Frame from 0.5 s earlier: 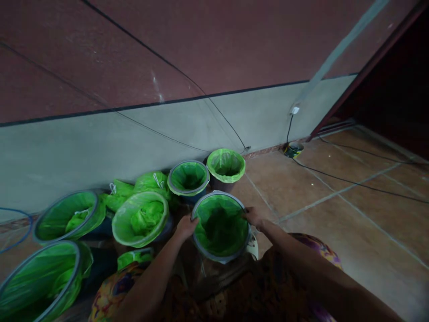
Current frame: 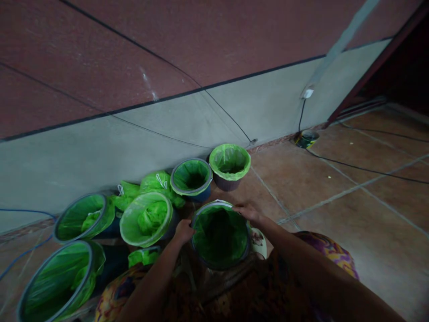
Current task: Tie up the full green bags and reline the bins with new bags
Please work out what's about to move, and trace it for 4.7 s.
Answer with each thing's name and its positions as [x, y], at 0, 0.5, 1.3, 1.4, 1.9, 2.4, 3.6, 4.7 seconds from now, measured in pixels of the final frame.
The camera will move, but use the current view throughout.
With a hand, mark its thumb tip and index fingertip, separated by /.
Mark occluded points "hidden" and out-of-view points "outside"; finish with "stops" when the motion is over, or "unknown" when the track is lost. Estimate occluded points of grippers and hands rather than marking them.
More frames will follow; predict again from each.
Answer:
left hand: [194, 233]/[194, 232] [196, 229]/[197, 225] [206, 227]/[207, 222] [209, 228]/[210, 222] [207, 233]/[204, 229] [215, 225]/[214, 222] [206, 217]/[209, 219] [206, 228]/[203, 225]

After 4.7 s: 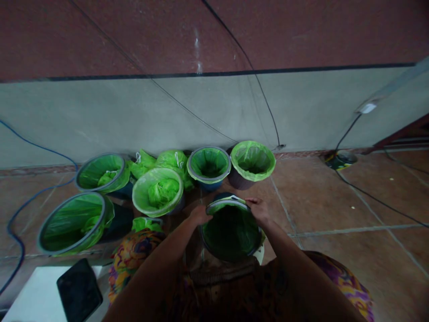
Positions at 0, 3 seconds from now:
blue bin with grey rim and green liner: [231, 228] [227, 250]
right hand: [245, 202]/[243, 201] [228, 244]/[217, 244]

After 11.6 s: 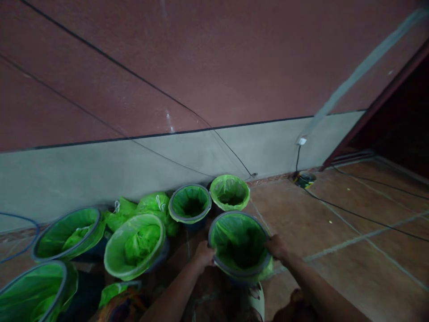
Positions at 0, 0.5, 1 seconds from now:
blue bin with grey rim and green liner: [240, 246] [255, 213] [265, 190]

